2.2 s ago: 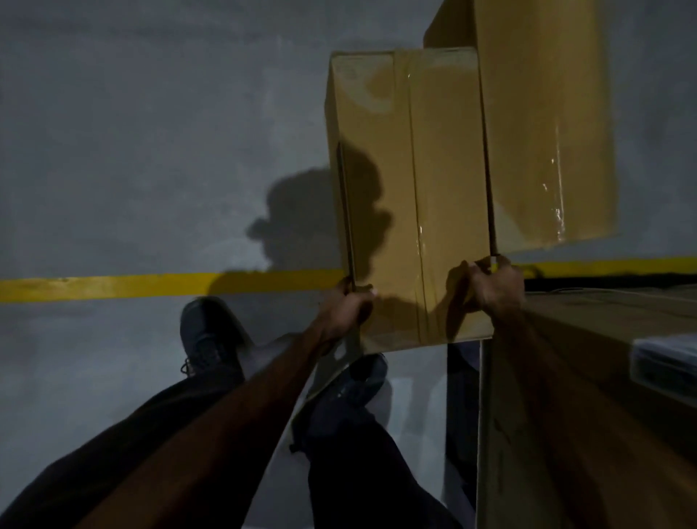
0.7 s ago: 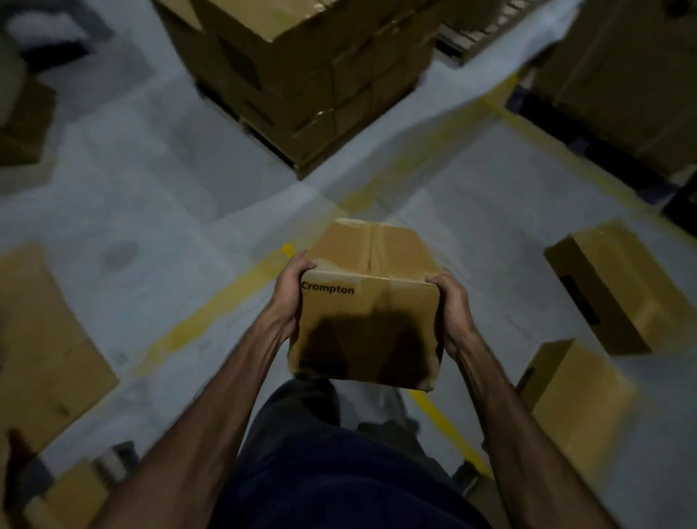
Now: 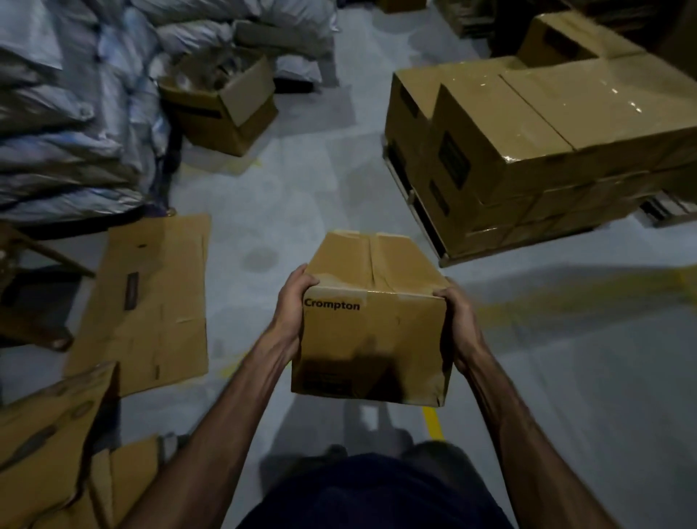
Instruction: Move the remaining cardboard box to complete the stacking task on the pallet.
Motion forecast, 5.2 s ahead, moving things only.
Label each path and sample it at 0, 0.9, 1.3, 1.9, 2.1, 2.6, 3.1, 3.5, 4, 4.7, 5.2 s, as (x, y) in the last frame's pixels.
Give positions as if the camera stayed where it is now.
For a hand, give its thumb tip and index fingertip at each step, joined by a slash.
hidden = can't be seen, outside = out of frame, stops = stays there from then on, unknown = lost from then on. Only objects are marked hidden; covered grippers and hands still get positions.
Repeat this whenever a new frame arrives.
Crompton cardboard box: (372, 314) (336, 74) (338, 14) outside outside outside outside outside outside outside outside
left hand: (316, 282)/(326, 277) (296, 55)/(294, 52) outside outside outside outside outside outside outside outside outside
right hand: (438, 290)/(425, 291) (374, 49)/(370, 57) outside/(374, 9) outside outside outside outside outside outside outside outside/(492, 4)

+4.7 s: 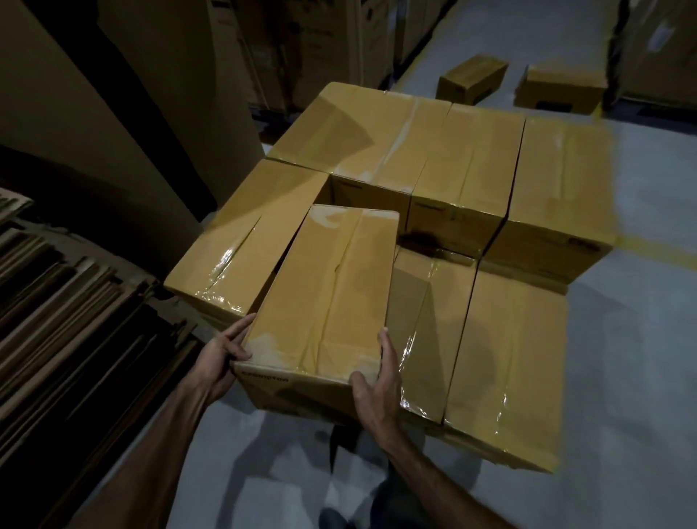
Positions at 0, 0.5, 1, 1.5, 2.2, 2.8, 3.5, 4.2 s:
Crompton cardboard box: (325, 303) (327, 298) (333, 299) (329, 301) (328, 305) (331, 286) (330, 265) (332, 263)
left hand: (242, 359)/(254, 321) (252, 360)/(261, 324) (262, 358)/(266, 342) (278, 377)/(262, 375) (290, 371)/(281, 368) (285, 349)/(270, 336) (284, 314)/(268, 312) (282, 319)/(263, 310)
right hand: (353, 376)/(381, 331) (342, 383)/(376, 342) (350, 370)/(378, 342) (371, 314)/(379, 285) unknown

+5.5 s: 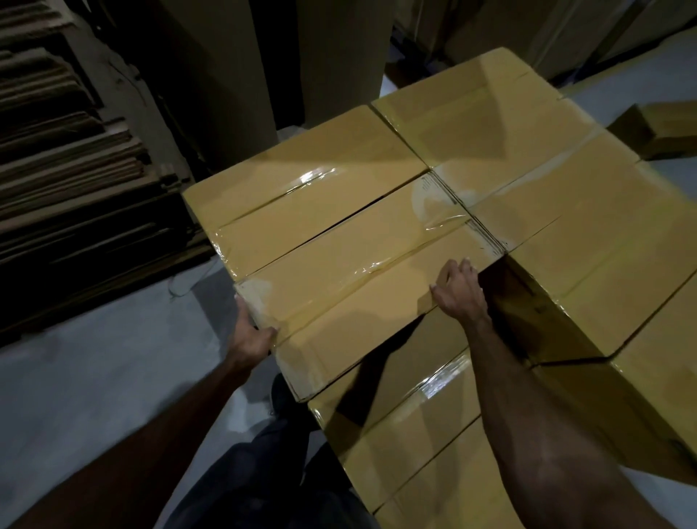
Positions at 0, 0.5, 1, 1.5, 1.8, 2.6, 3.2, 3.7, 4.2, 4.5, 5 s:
Crompton cardboard box: (368, 281) (372, 280) (379, 278) (382, 280) (387, 275) (397, 282) (399, 271) (398, 268) (394, 277) (385, 297) (374, 306)
left hand: (277, 326)/(246, 292) (276, 332)/(248, 294) (302, 290)/(287, 256) (297, 289)/(277, 255) (256, 302)/(251, 291) (271, 315)/(278, 313) (294, 384)/(305, 381) (307, 408)/(317, 402) (279, 273)/(274, 247) (333, 244)/(336, 218) (401, 203)/(404, 180)
right hand: (430, 288)/(449, 270) (407, 317)/(423, 291) (384, 331)/(412, 306) (384, 334)/(408, 310) (313, 324)/(325, 291) (232, 301)/(236, 262) (276, 328)/(288, 291) (304, 359)/(320, 322) (341, 306)/(364, 279) (383, 267)/(408, 249) (429, 257)/(467, 253)

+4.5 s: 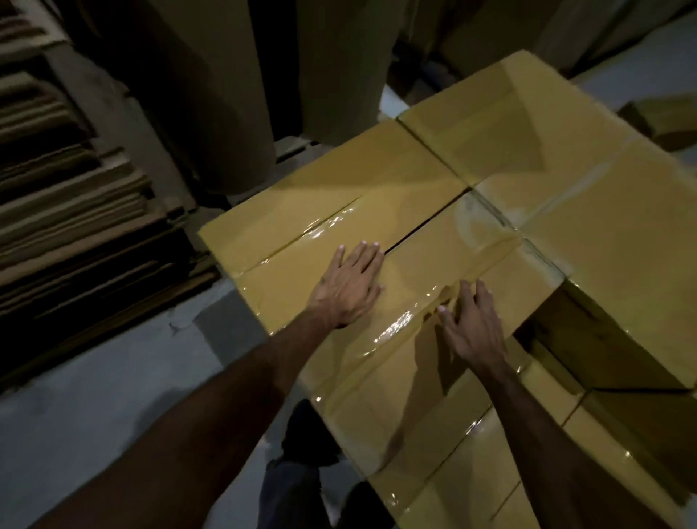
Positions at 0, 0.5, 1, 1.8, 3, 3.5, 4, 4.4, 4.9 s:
Crompton cardboard box: (425, 327) (411, 336) (405, 330) (401, 327) (402, 286) (402, 286) (402, 286) (402, 286) hidden
left hand: (381, 282)/(379, 251) (448, 229)/(446, 202) (456, 225)/(455, 198) (440, 235)/(438, 211) outside outside outside outside outside
right hand: (440, 306)/(465, 282) (485, 288)/(526, 281) (486, 286)/(526, 285) (450, 353)/(499, 345) outside outside outside outside outside

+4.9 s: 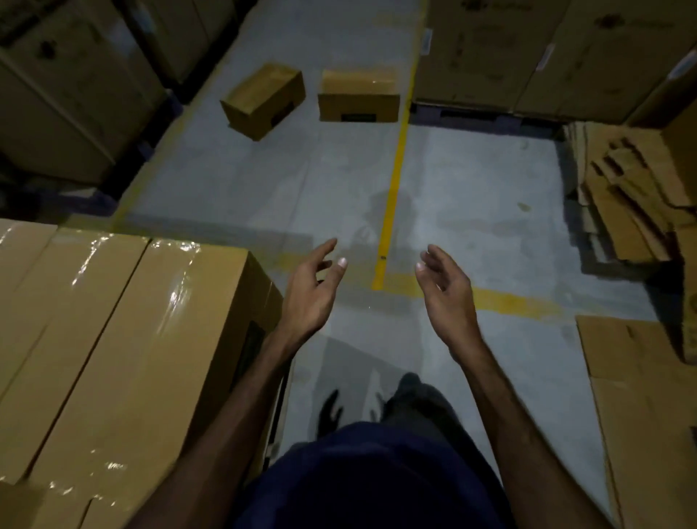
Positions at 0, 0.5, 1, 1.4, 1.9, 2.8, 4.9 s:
taped brown cardboard box: (359, 96) (359, 96) (359, 96) (359, 96) (359, 96) (360, 94) outside
left hand: (343, 257)/(335, 234) (351, 71)/(340, 64) outside outside outside/(337, 5) (347, 84)/(349, 84) outside
right hand: (417, 266)/(427, 248) (396, 78)/(400, 72) outside outside outside (353, 72)/(359, 76) outside

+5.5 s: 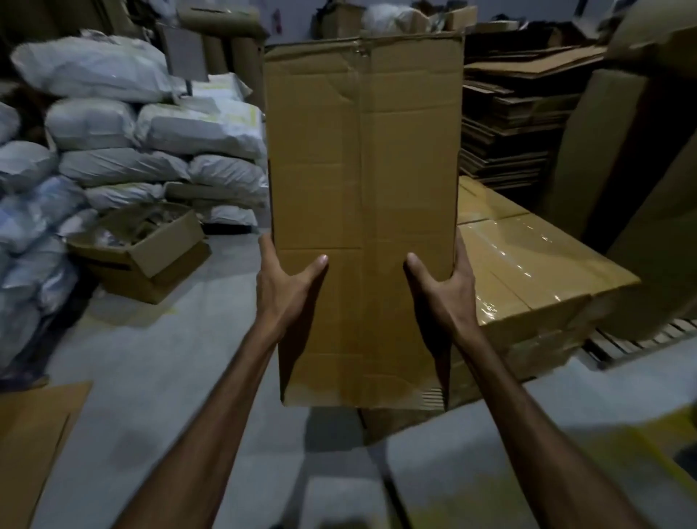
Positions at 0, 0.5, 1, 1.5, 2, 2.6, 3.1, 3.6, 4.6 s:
taped brown cardboard box: (365, 224) (252, 215) (241, 179) (245, 157) (270, 139) (316, 126) (324, 141) (340, 152) (373, 178)
left hand: (326, 253)/(279, 226) (228, 209)/(197, 197) (228, 163)/(209, 150) (245, 135)/(237, 129) (285, 120)/(283, 113) (330, 111)/(339, 103) (333, 130)/(349, 129) (351, 141)/(366, 138) (389, 173)/(401, 182)
right hand: (409, 254)/(450, 222) (276, 209)/(307, 196) (259, 178)/(280, 184) (262, 153)/(279, 172) (280, 144)/(291, 156) (315, 131)/(325, 153) (314, 143)/(311, 164) (330, 151)/(328, 178) (368, 177)/(359, 193)

